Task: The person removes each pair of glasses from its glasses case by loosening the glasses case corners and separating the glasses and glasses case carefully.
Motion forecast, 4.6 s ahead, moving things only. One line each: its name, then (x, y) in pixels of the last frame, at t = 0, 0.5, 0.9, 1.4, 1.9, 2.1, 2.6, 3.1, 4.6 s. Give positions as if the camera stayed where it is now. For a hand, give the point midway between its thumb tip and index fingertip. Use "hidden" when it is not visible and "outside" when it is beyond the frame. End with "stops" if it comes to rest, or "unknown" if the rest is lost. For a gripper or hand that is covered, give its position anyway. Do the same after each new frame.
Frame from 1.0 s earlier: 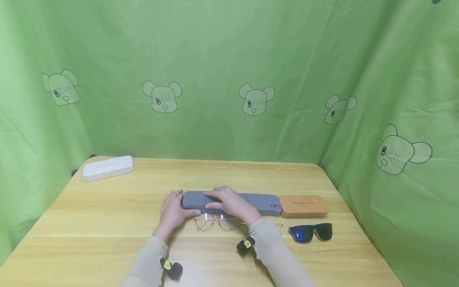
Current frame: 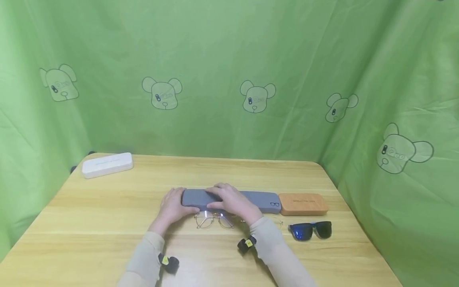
left hand: (204, 197) (195, 193) (182, 186) (161, 178) (144, 174) (137, 172) (126, 166) (118, 159) (122, 162)
right hand: (218, 197) (222, 190) (219, 190) (209, 193) (196, 195) (189, 193) (175, 187) (160, 180) (158, 167)

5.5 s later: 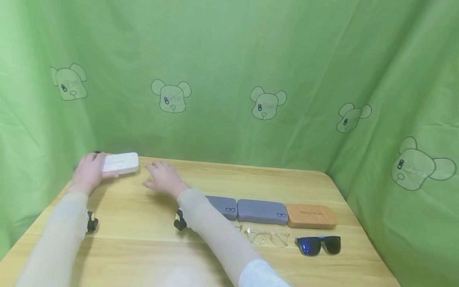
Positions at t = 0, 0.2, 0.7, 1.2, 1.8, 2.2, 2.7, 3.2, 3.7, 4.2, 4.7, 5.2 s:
white glasses case: (115, 164) (117, 164) (120, 165) (122, 169) (126, 173) (129, 177) (137, 184) (143, 190) (149, 197) (152, 201) (154, 202) (157, 203)
left hand: (126, 164) (127, 163) (131, 166) (133, 171) (137, 174) (140, 177) (147, 183) (151, 189) (156, 195) (158, 199) (161, 201) (164, 201)
right hand: (157, 173) (153, 172) (148, 169) (147, 169) (151, 171) (154, 174) (162, 182) (170, 189) (173, 197) (175, 201) (178, 202) (182, 203)

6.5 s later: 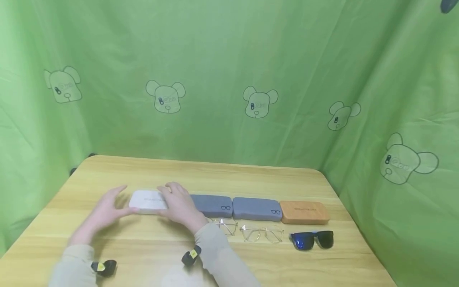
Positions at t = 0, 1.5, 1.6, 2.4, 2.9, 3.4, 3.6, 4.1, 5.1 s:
right hand: (170, 198) (171, 201) (171, 201) (172, 196) (173, 193) (173, 189) (173, 188) (174, 185) (176, 182)

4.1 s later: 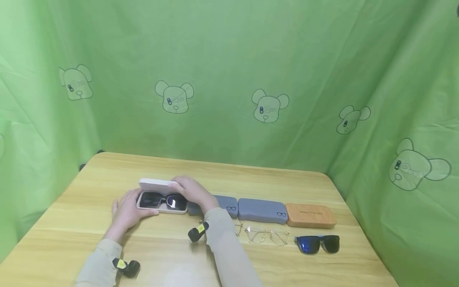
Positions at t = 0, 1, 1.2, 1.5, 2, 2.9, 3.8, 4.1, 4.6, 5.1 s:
right hand: (181, 183) (183, 181) (182, 183) (177, 184) (174, 195) (179, 197) (179, 194) (179, 195) (179, 196) (180, 200)

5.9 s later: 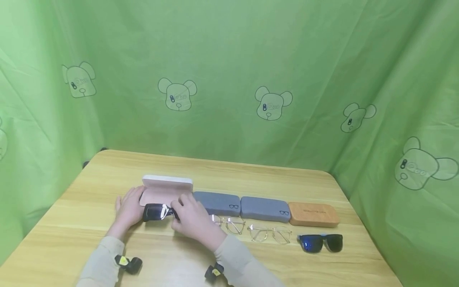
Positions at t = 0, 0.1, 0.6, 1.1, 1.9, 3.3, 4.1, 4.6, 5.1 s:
black sunglasses: (169, 212) (169, 214) (170, 218) (171, 221) stops
right hand: (187, 213) (187, 213) (189, 217) (190, 219) (190, 221) (189, 207) (184, 178) (184, 174) (184, 174)

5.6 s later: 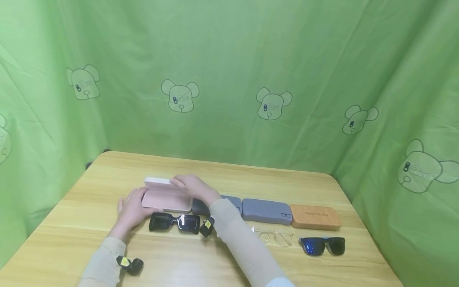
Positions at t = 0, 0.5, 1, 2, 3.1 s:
right hand: (182, 180) (181, 182) (180, 184) (178, 193) unknown

